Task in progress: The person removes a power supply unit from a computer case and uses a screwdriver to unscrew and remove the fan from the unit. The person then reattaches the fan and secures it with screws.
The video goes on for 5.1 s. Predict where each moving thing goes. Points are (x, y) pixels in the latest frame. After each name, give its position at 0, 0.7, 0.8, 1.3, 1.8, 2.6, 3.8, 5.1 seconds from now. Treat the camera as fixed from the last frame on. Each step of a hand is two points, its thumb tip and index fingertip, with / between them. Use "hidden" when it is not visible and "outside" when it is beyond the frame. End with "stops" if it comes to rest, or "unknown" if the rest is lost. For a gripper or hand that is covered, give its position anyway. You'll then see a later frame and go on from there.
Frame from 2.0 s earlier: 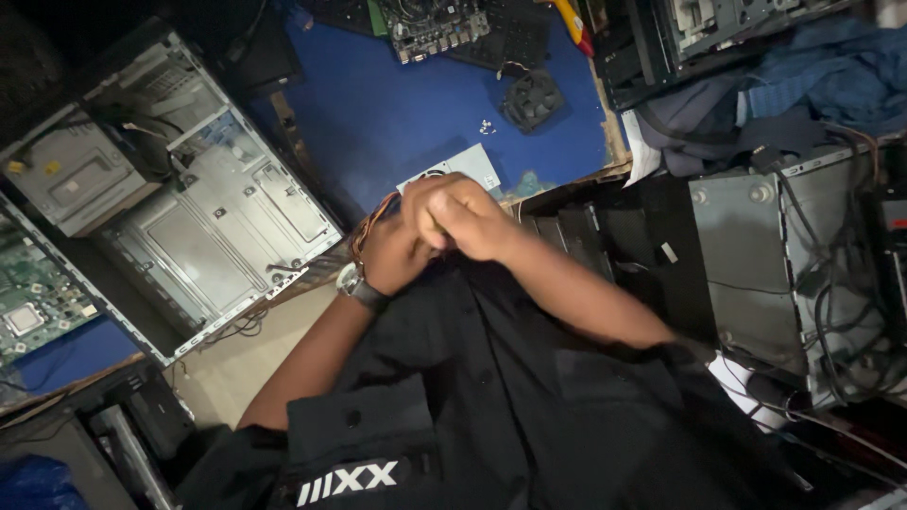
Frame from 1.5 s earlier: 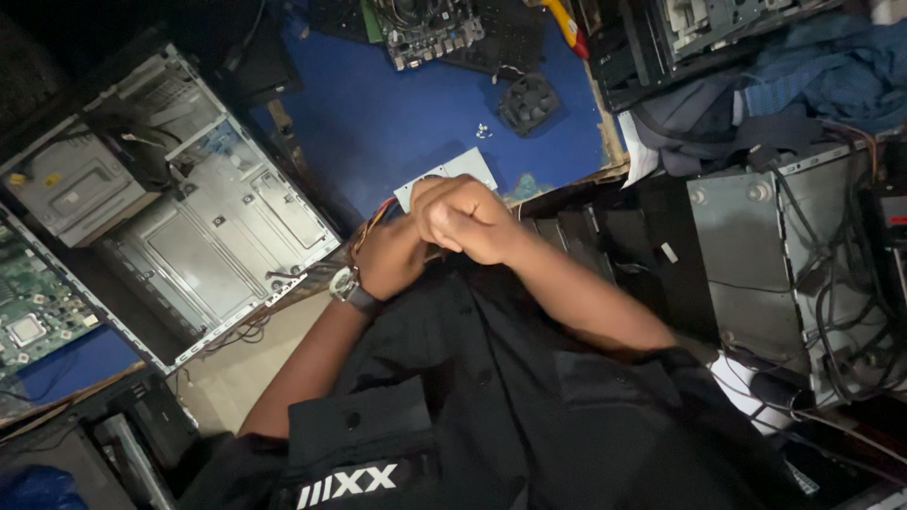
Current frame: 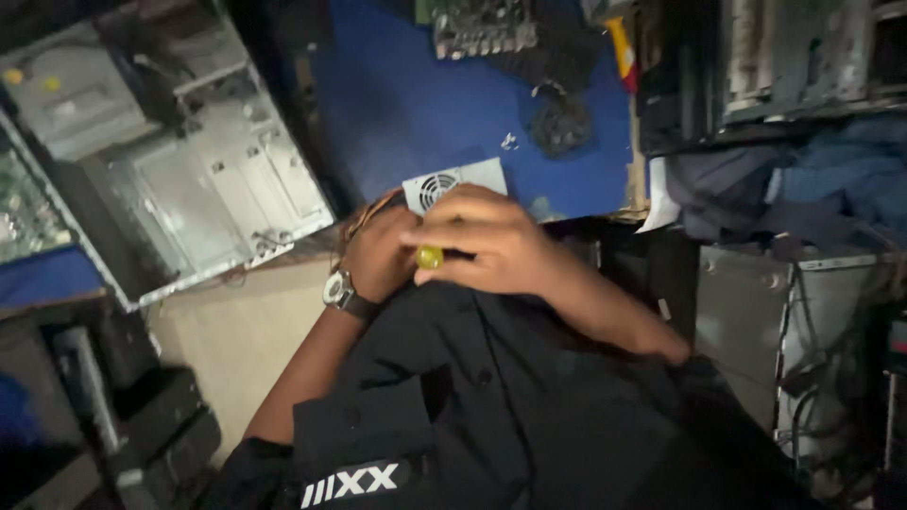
yellow-handled screwdriver: (429, 256) (383, 249) (380, 243) (383, 245) (383, 209) (408, 173) (393, 176) (392, 179)
grey metal power supply unit: (456, 193) (456, 193) (456, 193) (456, 193) (456, 193) (459, 207) (448, 207) (449, 212)
square metal fan grille: (435, 194) (435, 194) (435, 194) (435, 194) (435, 194) (442, 208) (417, 219) (417, 219)
black cooling fan: (558, 122) (558, 122) (558, 122) (558, 122) (558, 122) (558, 122) (644, 127) (689, 146)
left hand: (429, 243)/(417, 235) (413, 249)/(417, 237) (410, 245)/(410, 234) (407, 253)/(404, 238) (389, 242)/(381, 219) (429, 238)/(413, 186) (416, 232)/(397, 195) (415, 238)/(395, 197)
right hand: (417, 277)/(400, 236) (466, 206)/(460, 189) (456, 224)/(452, 200) (435, 234)/(438, 229) (516, 157)/(515, 150) (499, 197)/(494, 190) (539, 159)/(593, 98) (562, 154)/(588, 125)

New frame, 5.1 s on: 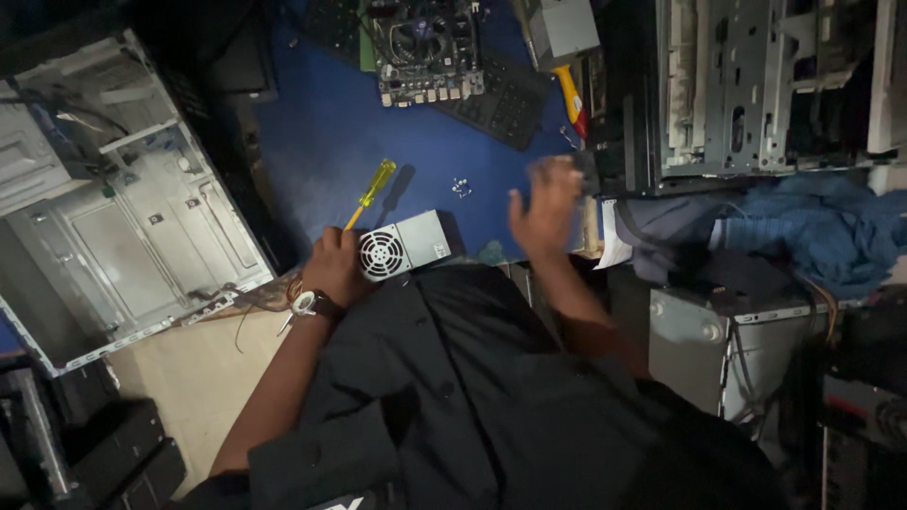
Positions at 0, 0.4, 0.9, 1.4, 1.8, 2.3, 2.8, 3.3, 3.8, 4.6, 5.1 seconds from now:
yellow-handled screwdriver: (356, 217) (357, 213) (355, 218) (339, 222) (324, 216) (338, 230) (332, 240) (325, 244) (331, 251) (434, 229) (450, 231)
grey metal power supply unit: (405, 245) (405, 248) (403, 250) (398, 249) (402, 238) (422, 232) (408, 250) (408, 250) (392, 265) (382, 256) (382, 256)
square metal fan grille: (380, 252) (380, 252) (380, 252) (380, 252) (386, 241) (411, 232) (471, 179) (525, 153) (473, 139) stops
black cooling fan: (574, 173) (535, 199) stops
bunch of small silver screws: (461, 187) (467, 185) (500, 182) (481, 210) stops
left hand: (379, 273)/(359, 234) (372, 276)/(357, 236) (372, 277)/(357, 241) (376, 288)/(345, 229) (355, 263)/(337, 231) (358, 278)/(343, 245) (348, 287)/(338, 259) (344, 286)/(333, 260) (358, 310)/(340, 254) (405, 264)/(416, 237) (436, 252)/(442, 241)
right hand: (516, 191)/(536, 165) (451, 197)/(451, 186) (490, 190)/(489, 184) (538, 187)/(538, 177) (438, 261)/(440, 207) (432, 265)/(415, 207) (464, 212)/(499, 179) (513, 175)/(559, 168) (454, 252)/(457, 208) (440, 221)/(442, 189) (434, 246)/(434, 201)

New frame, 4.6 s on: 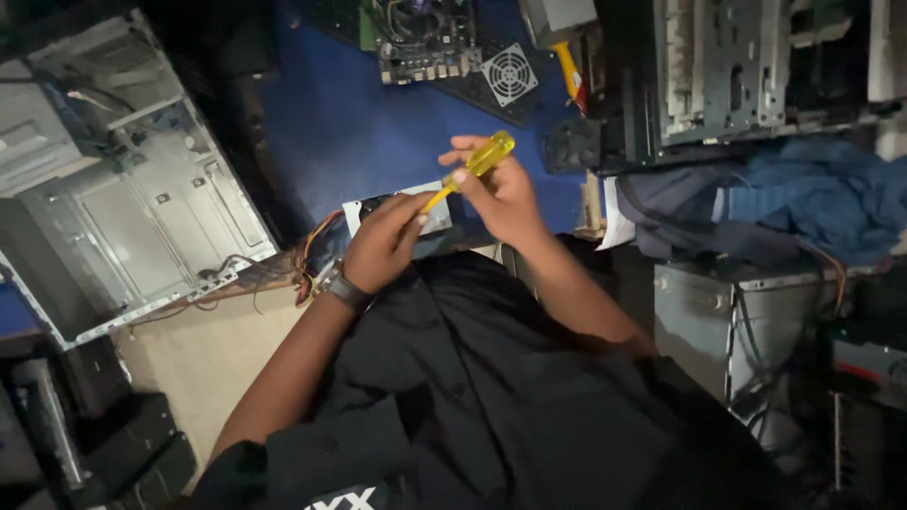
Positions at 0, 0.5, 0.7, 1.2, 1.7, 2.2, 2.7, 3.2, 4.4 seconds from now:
yellow-handled screwdriver: (451, 186) (472, 185) (471, 184) (476, 187) (476, 204) (491, 224) (481, 214) (497, 208) (503, 232)
grey metal power supply unit: (398, 217) (398, 217) (398, 217) (398, 217) (402, 209) (404, 213) (413, 215) (433, 216) (432, 212)
left hand: (421, 222)/(432, 194) (455, 210)/(461, 198) (455, 212)/(461, 200) (456, 213)/(461, 201) (452, 219)/(454, 206) (399, 246)/(394, 181) (396, 223)/(404, 184) (477, 219)/(484, 210) (481, 227)/(473, 216)
right hand: (458, 177)/(459, 144) (457, 200)/(459, 150) (460, 200)/(462, 154) (462, 201)/(466, 155) (479, 208)/(460, 186) (507, 221)/(488, 221) (511, 190)/(524, 219) (505, 172)/(491, 212) (500, 246)/(493, 232)

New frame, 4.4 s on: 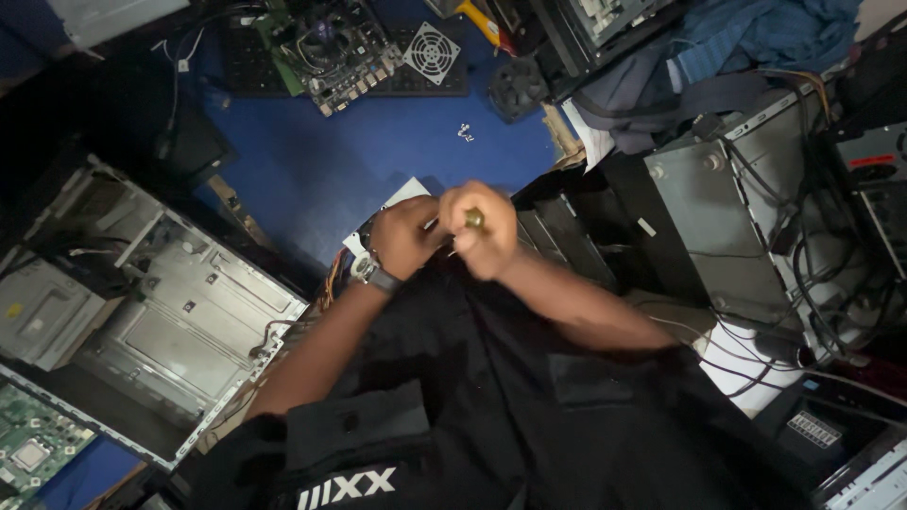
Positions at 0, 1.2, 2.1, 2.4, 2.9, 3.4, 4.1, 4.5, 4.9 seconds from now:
yellow-handled screwdriver: (471, 220) (430, 196) (402, 231) (373, 239) (339, 245) (339, 246) (321, 249) (309, 239) (327, 205)
grey metal power supply unit: (397, 220) (390, 221) (380, 208) (380, 208) (380, 208) (380, 208) (380, 208) (380, 208) (381, 225)
left hand: (452, 220)/(442, 212) (435, 227)/(437, 200) (411, 227)/(412, 219) (406, 228)/(400, 225) (379, 238)/(369, 236) (377, 244)/(363, 244) (364, 244)/(356, 248) (341, 250)/(334, 236) (366, 259)/(319, 210)
right hand: (460, 234)/(457, 222) (417, 212)/(423, 166) (455, 192)/(438, 161) (448, 204)/(440, 191) (439, 215)/(434, 213) (440, 206)/(440, 203) (490, 143)/(491, 140) (491, 152)/(489, 146) (416, 229)/(402, 174)

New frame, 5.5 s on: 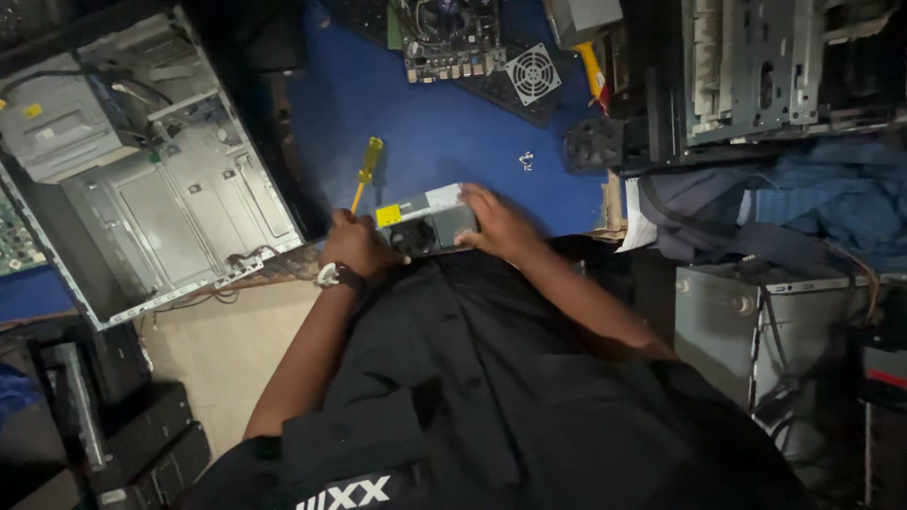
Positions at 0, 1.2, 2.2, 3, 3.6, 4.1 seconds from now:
yellow-handled screwdriver: (359, 193) (480, 164) (510, 189) (521, 208) (521, 214) (523, 225)
grey metal power supply unit: (427, 224) (439, 222) (439, 222) (447, 224) (445, 223) (466, 236)
left hand: (403, 261)/(369, 226) (472, 195)/(479, 164) (488, 202)/(496, 187) (495, 208)/(494, 191) (495, 209)/(498, 199) (491, 219)/(498, 209)
right hand: (458, 244)/(462, 198) (501, 173)/(522, 112) (498, 204)/(500, 157) (510, 222)/(501, 179) (513, 230)/(495, 201) (532, 229)/(517, 240)

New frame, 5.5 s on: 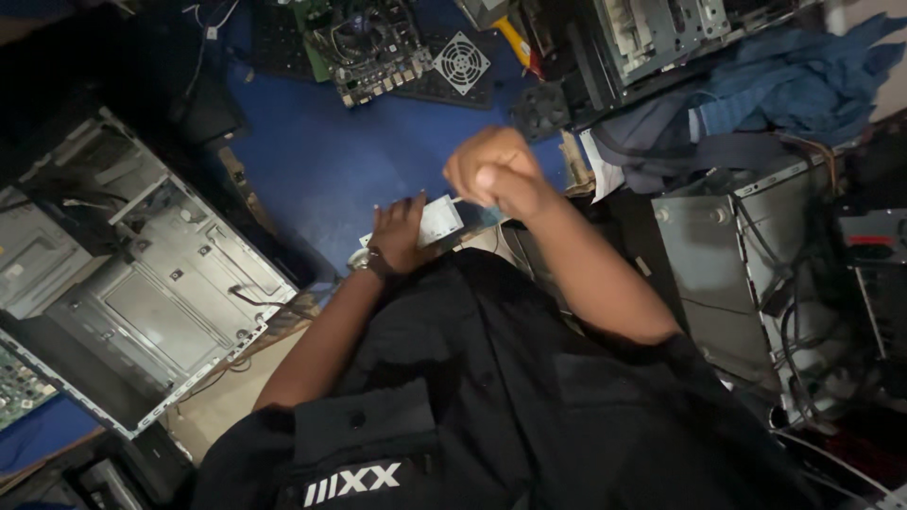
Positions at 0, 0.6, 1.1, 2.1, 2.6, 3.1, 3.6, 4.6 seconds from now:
yellow-handled screwdriver: (462, 197) (450, 196) (448, 196) (436, 203) (435, 206) (410, 210) (383, 218) (364, 224)
grey metal power supply unit: (417, 228) (396, 236) (393, 233) (403, 214) stops
left hand: (436, 251)/(421, 191) (442, 206)/(433, 191) (440, 208)/(431, 199) (428, 217)/(427, 201) (428, 218)/(424, 199) (435, 213)/(423, 206) (415, 212)/(401, 208) (398, 224)/(383, 222)
right hand: (484, 174)/(483, 193) (432, 200)/(428, 177) (434, 203)/(424, 171) (423, 218)/(416, 173) (420, 224)/(410, 172) (446, 189)/(443, 132) (449, 223)/(443, 209) (451, 205)/(447, 198)

